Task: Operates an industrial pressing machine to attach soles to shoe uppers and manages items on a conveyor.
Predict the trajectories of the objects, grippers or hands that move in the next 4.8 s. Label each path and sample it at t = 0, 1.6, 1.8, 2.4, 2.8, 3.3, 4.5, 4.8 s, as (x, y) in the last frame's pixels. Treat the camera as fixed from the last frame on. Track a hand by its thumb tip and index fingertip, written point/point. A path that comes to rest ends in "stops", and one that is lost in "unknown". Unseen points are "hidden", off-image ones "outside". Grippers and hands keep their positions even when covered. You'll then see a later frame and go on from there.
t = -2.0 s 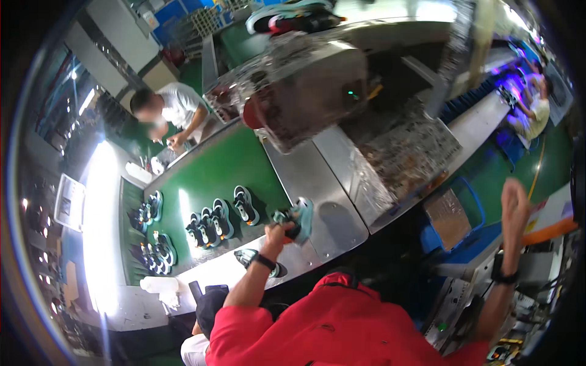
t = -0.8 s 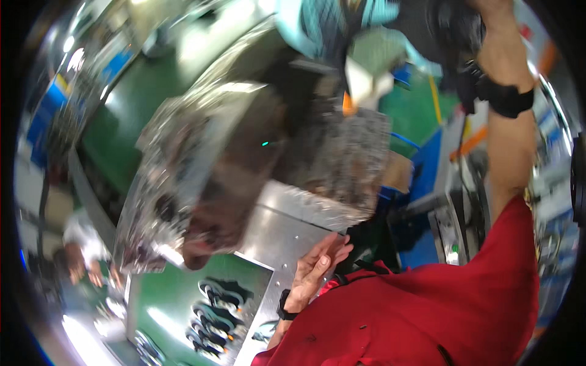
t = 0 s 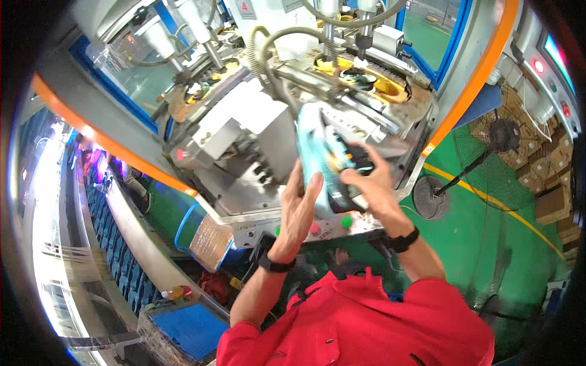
black and turquoise sneaker: (327, 156) (271, 121) (273, 129) hidden hidden hidden hidden hidden
black and turquoise sneaker: (359, 81) (195, 277) (216, 301) outside outside outside hidden hidden
black and turquoise sneaker: hidden hidden hidden hidden hidden hidden (253, 194) (379, 134)
left hand: (317, 173)/(305, 154) (217, 303)/(209, 297) (241, 311)/(238, 307) outside outside outside (251, 210)/(248, 194) (329, 120)/(316, 119)
right hand: (342, 176)/(350, 146) (276, 132)/(280, 129) (271, 217)/(268, 216) (144, 256)/(139, 254) unknown

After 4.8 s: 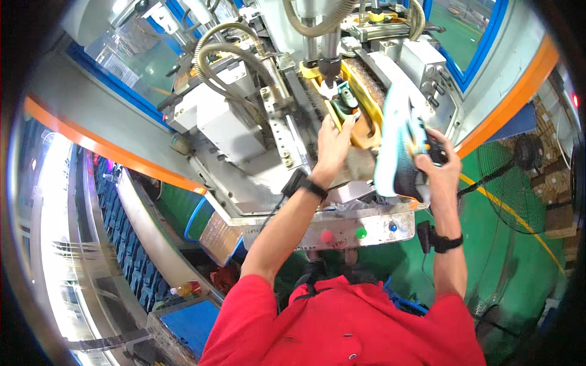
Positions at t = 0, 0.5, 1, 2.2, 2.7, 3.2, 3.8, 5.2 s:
black and turquoise sneaker: (405, 146) (401, 99) (307, 115) hidden hidden hidden hidden hidden
black and turquoise sneaker: (344, 101) (306, 110) (204, 244) outside outside outside outside outside
black and turquoise sneaker: hidden hidden hidden hidden hidden hidden outside (401, 93)
left hand: (344, 120)/(329, 115) (310, 118)/(306, 118) (217, 281)/(216, 267) outside outside outside outside (305, 125)/(304, 127)
right hand: (415, 157)/(424, 133) (407, 96)/(414, 82) (304, 99)/(309, 91) (135, 301)/(129, 300) unknown

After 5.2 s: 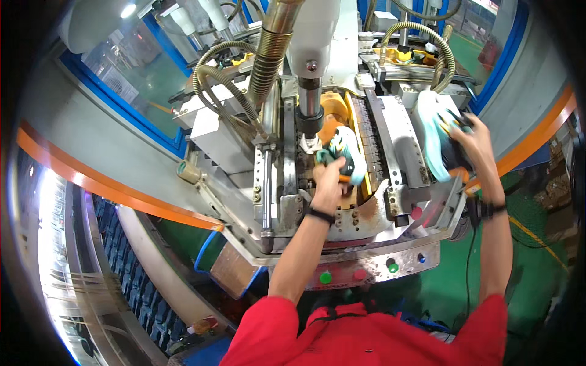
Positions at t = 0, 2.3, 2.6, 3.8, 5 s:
black and turquoise sneaker: (343, 156) outside outside outside hidden
left hand: (341, 160)/(338, 162) outside outside outside outside/(243, 352)
right hand: (452, 134)/(455, 121) (297, 90)/(300, 80) (111, 263)/(101, 244) unknown

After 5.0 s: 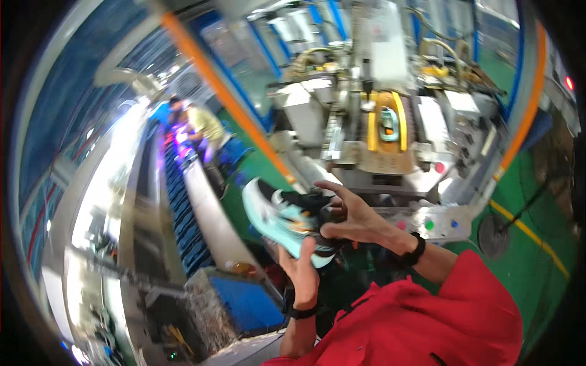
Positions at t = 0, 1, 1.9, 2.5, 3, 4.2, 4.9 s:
black and turquoise sneaker: (288, 220) (453, 110) (380, 127) hidden hidden hidden hidden
black and turquoise sneaker: (388, 124) (392, 122) (308, 253) outside outside outside outside
black and turquoise sneaker: hidden hidden hidden hidden hidden (134, 335) (394, 166)
left hand: (313, 237)/(302, 224) (392, 133)/(391, 134) (323, 277)/(316, 275) outside outside (185, 358)/(188, 326) (388, 186)/(373, 172)
right hand: (331, 232)/(325, 187) (461, 114)/(468, 110) (368, 200)/(366, 198) (270, 208)/(265, 204) (119, 350)/(113, 362) (107, 296)/(104, 291) (401, 185)/(407, 168)

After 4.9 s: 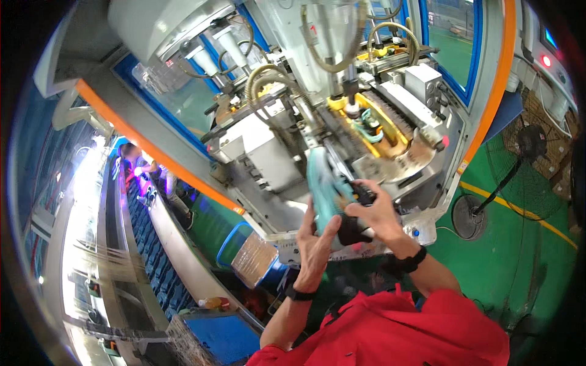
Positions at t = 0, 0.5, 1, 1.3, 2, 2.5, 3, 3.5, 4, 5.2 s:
black and turquoise sneaker: (368, 124) (339, 118) (305, 150) (244, 230) (292, 356) outside outside outside stops
black and turquoise sneaker: (333, 194) (440, 144) (352, 118) (336, 131) (332, 135) hidden hidden hidden hidden hidden
black and turquoise sneaker: hidden hidden hidden hidden hidden (111, 365) (107, 350) outside (146, 348) (439, 124)
left hand: (332, 216)/(314, 198) (356, 133)/(338, 131) (311, 179)/(316, 178) (257, 268)/(254, 260) (304, 353)/(307, 351) outside outside outside (174, 346)/(169, 329) (349, 133)/(338, 133)
right hand: (348, 210)/(354, 186) (454, 154)/(459, 138) (353, 108)/(364, 100) (337, 121)/(343, 113) (323, 230)/(318, 229) (142, 314)/(135, 313) (106, 338)/(105, 326) (117, 360)/(103, 361) (187, 358)/(144, 334) (445, 123)/(454, 109)

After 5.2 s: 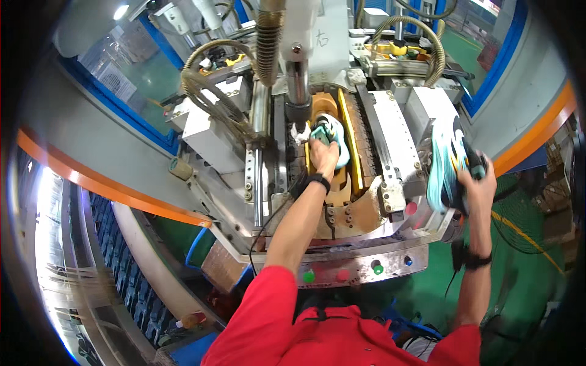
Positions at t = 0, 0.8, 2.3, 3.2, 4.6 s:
black and turquoise sneaker: (328, 139) (229, 326) outside hidden hidden
black and turquoise sneaker: (452, 165) (313, 139) hidden hidden hidden
left hand: (338, 144)/(324, 141) (237, 345)/(230, 337) outside outside (338, 144)/(314, 134)
right hand: (463, 172)/(476, 154) (312, 154)/(314, 143) unknown

